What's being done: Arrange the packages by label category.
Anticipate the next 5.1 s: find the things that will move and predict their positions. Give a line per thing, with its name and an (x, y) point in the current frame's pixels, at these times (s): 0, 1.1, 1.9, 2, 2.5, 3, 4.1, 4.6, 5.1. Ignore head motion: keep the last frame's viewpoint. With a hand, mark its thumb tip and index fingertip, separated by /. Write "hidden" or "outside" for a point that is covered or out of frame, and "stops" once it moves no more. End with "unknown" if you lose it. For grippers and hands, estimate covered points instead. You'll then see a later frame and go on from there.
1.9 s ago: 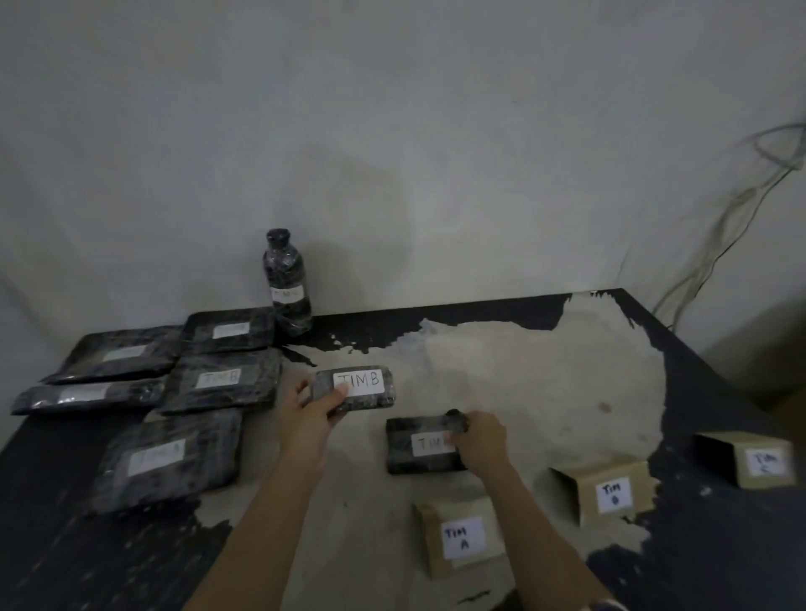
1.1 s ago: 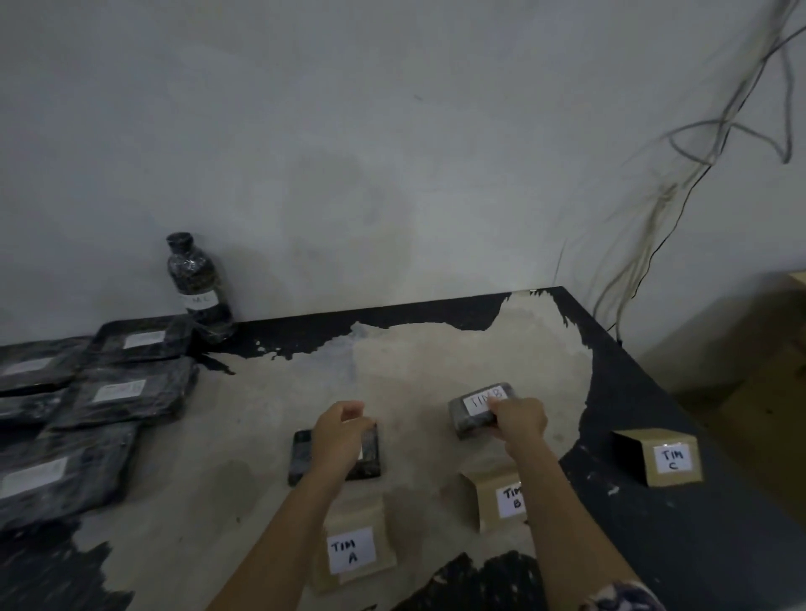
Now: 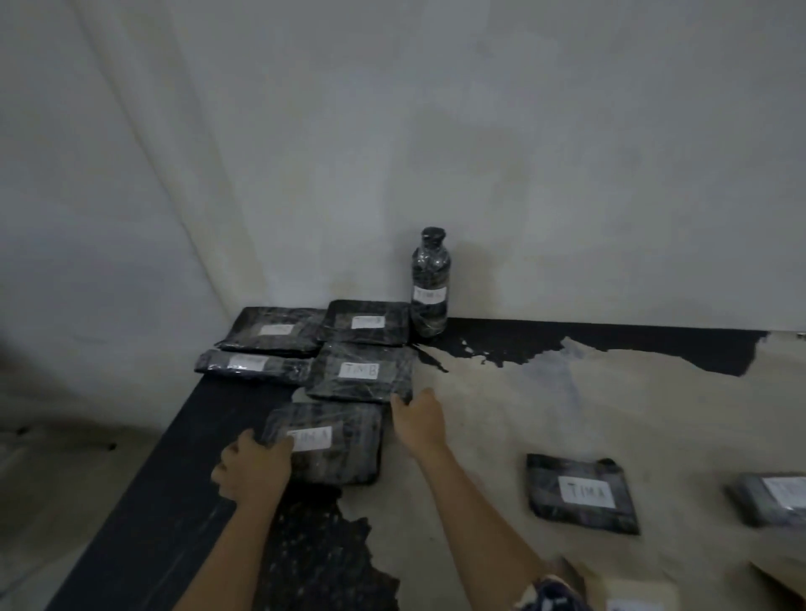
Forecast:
large black TIM A package: (321, 442) (439, 424) (547, 423) (548, 422) (556, 424) stops
large grey-black TIM B package: (360, 373) (545, 365) (732, 415) (733, 419) (734, 426) (719, 432) stops
medium black TIM B package: (366, 322) (366, 322) (366, 322) (366, 322) (366, 322) (366, 322) (369, 328) (369, 347) (669, 378)
long narrow black TIM A package: (254, 367) (254, 367) (254, 367) (254, 367) (254, 367) (254, 367) (269, 374) (279, 372) (444, 380)
left hand: (287, 437)/(245, 432) (410, 416)/(412, 428) (518, 418)/(485, 431) (524, 424)/(490, 433) (518, 428)/(480, 426) (383, 429)/(359, 428) (250, 354)/(188, 361) (256, 358)/(241, 367) (417, 365)/(405, 370)
right hand: (395, 392)/(420, 394) (578, 411)/(588, 409) outside outside (793, 442)/outside (509, 394)/(510, 379) (386, 335)/(399, 342) (398, 359)/(398, 357) (706, 408)/(702, 419)

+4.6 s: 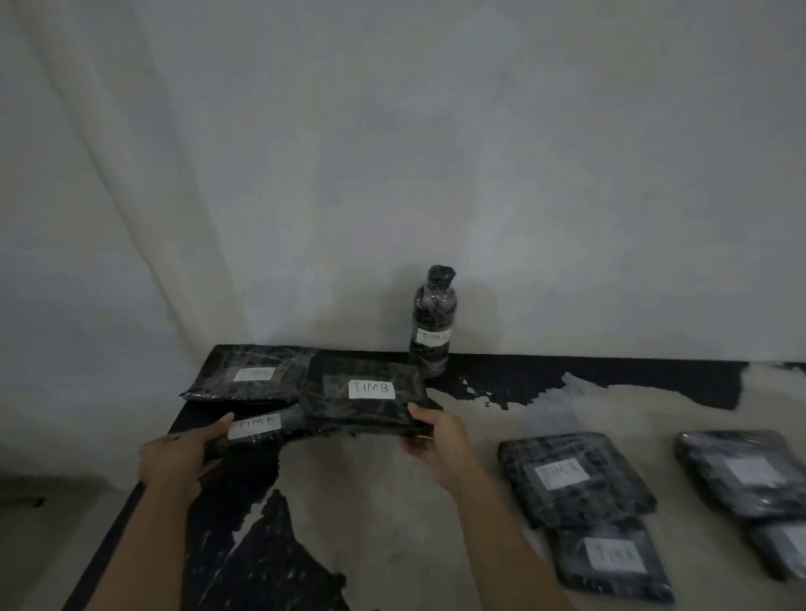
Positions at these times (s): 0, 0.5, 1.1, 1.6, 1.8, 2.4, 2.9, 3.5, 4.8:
medium black TIM B package: (365, 393) (688, 424) (778, 471) (761, 471) stops
long narrow black TIM A package: (262, 426) (462, 437) (597, 529) (620, 589) outside stops
flat black TIM C package: (252, 374) (252, 374) (252, 374) (252, 374) (252, 374) (252, 374) (252, 374) (259, 373) (801, 424)
black wrapped TIM C bottle: (433, 324) (433, 324) (433, 324) (433, 324) (433, 324) (433, 324) (433, 323) (440, 332) outside
left hand: (237, 416)/(218, 428) (433, 424)/(415, 427) (564, 522)/(519, 511) (569, 556)/(494, 537) (527, 525)/(469, 512) (330, 433)/(294, 443) (282, 392)/(267, 412) (293, 391)/(282, 390) outside
right hand: (404, 412)/(403, 408) (734, 463)/(724, 470) (787, 502)/outside (697, 538)/(696, 560) (674, 512)/(687, 512) (456, 405)/(468, 390) (405, 369)/(458, 346) (432, 364)/(445, 351) outside

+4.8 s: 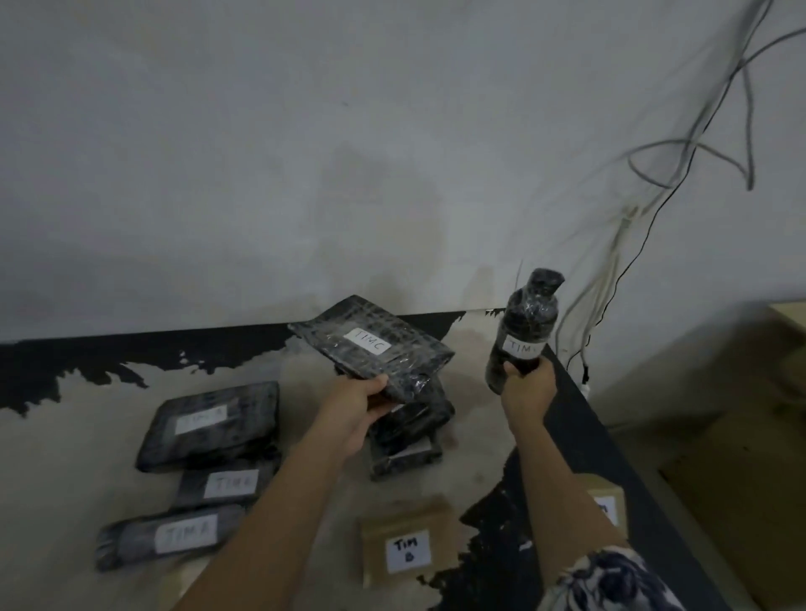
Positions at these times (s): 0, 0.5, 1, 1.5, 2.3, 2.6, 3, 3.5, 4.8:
small flat black TIM A package: (227, 485) (227, 485) (227, 485) (227, 485) (227, 485) (227, 485) (226, 484) (280, 432) (231, 439)
large black TIM A package: (212, 425) (212, 425) (212, 425) (212, 425) (212, 425) (212, 425) (209, 415) (200, 406) (158, 459)
long narrow black TIM A package: (176, 535) (176, 535) (176, 535) (176, 535) (176, 535) (176, 535) (176, 535) (176, 535) (193, 525)
flat black TIM C package: (370, 344) (459, 371) (525, 428) (532, 448) (546, 449) stops
black wrapped TIM C bottle: (525, 333) (527, 354) stops
left hand: (387, 378)/(387, 366) (495, 405)/(479, 398) (520, 443)/(492, 444) (517, 478)/(513, 479) (306, 415)/(307, 406) (185, 448)/(177, 448) (192, 448)/(161, 436) (178, 415)/(184, 428) (154, 481)/(162, 491)
right hand: (509, 367)/(525, 359) (548, 378)/(537, 400) (586, 430)/(575, 424) (599, 441)/(606, 444) (346, 414)/(347, 397) (268, 452)/(271, 465) (249, 472)/(267, 465) (305, 404)/(323, 392) (279, 459)/(290, 471)

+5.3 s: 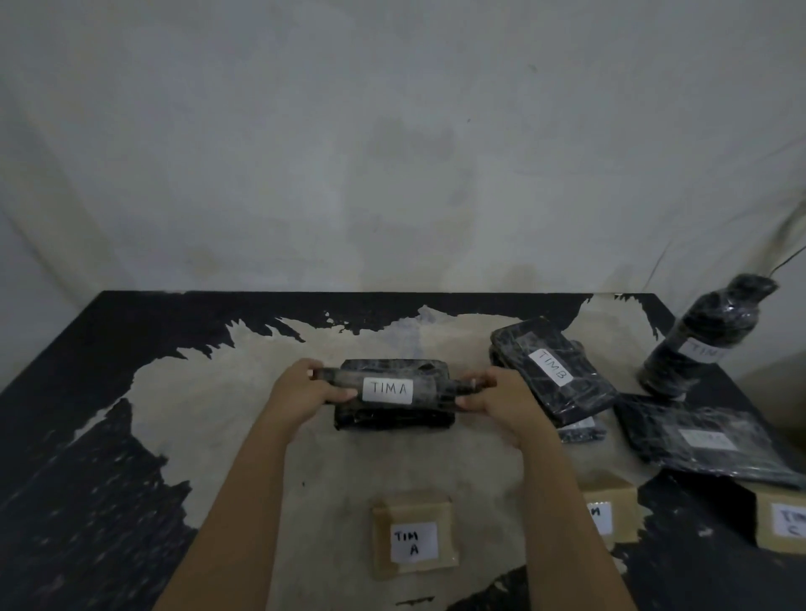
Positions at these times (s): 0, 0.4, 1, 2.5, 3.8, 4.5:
small flat black TIM A package: (398, 394) (398, 394) (397, 392) (385, 318) (381, 301) (381, 301)
large black TIM A package: (394, 411) (394, 411) (393, 399) (383, 320) (379, 313) (379, 313)
long narrow black TIM A package: (392, 387) (385, 358) (390, 352) (382, 286) (376, 274) (376, 274)
left hand: (352, 394)/(327, 372) (341, 356)/(331, 358) (388, 398)/(330, 340) (368, 335)/(364, 280) (400, 349)/(379, 289) (497, 363)/(501, 367)
right hand: (457, 405)/(459, 381) (445, 360)/(451, 353) (400, 391)/(444, 339) (402, 333)/(409, 280) (412, 334)/(431, 280) (533, 410)/(578, 343)

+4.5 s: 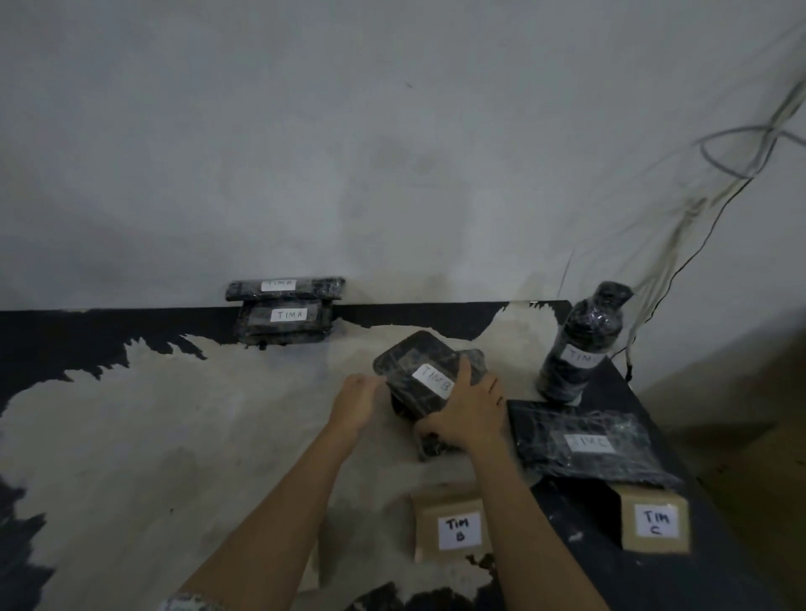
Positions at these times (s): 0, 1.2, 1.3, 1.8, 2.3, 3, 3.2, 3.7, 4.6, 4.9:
small black TIM B package: (441, 445) (453, 435) (455, 436) (443, 353) (431, 354) (429, 353) (425, 341) (405, 292) (406, 284) (406, 284)
large grey-black TIM B package: (422, 398) (422, 398) (422, 398) (422, 398) (422, 398) (427, 397) (424, 387) (405, 332) (403, 324) (403, 324)
medium black TIM B package: (431, 377) (423, 357) (429, 361) (421, 364) (421, 367) (426, 368) (423, 357) (404, 305) stops
left hand: (382, 376)/(387, 380) (377, 365)/(371, 378) (384, 368)/(379, 383) (381, 370)/(382, 383) (405, 360)/(381, 349) (396, 410)/(415, 356) (389, 396)/(411, 345) (371, 337)/(393, 292) (407, 368)/(394, 305) (453, 423)/(437, 357)
right hand: (416, 422)/(465, 353) (436, 432)/(457, 426) (438, 436)/(460, 431) (447, 351)/(465, 359) (441, 344)/(459, 353) (447, 418)/(464, 348) (444, 397)/(457, 337) (428, 343)/(434, 289) (448, 362)/(468, 314) (518, 404)/(525, 387)

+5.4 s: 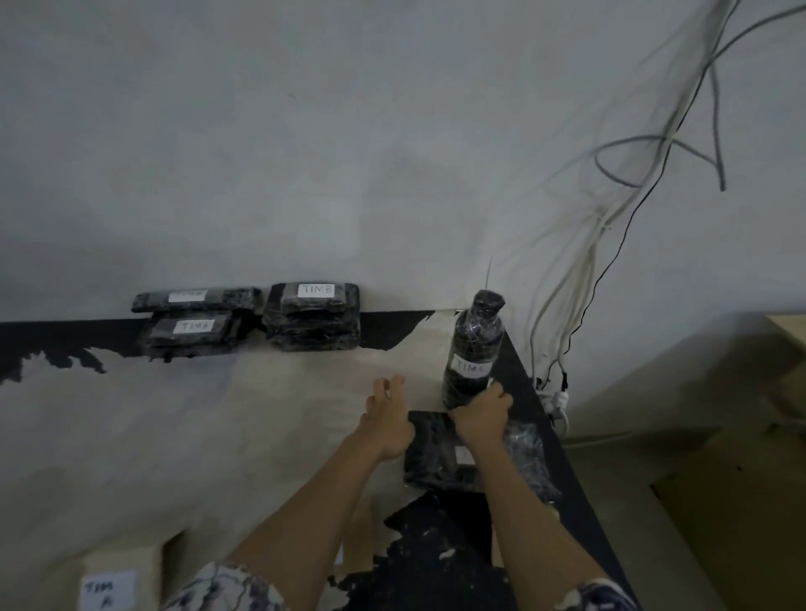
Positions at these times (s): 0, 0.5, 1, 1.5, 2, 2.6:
flat black TIM C package: (476, 455) (476, 455) (476, 455) (476, 455) (474, 450) (461, 391)
black wrapped TIM C bottle: (474, 353) (467, 336) (440, 278) stops
left hand: (408, 420)/(402, 375) (449, 375)/(449, 362) (428, 315)/(429, 307) (432, 326)/(432, 321) (435, 437)/(394, 435) (440, 423)/(405, 396)
right hand: (455, 411)/(491, 391) (456, 383)/(472, 371) (433, 321)/(444, 314) (439, 324)/(449, 313) (477, 403)/(489, 395) (446, 432)/(450, 387)

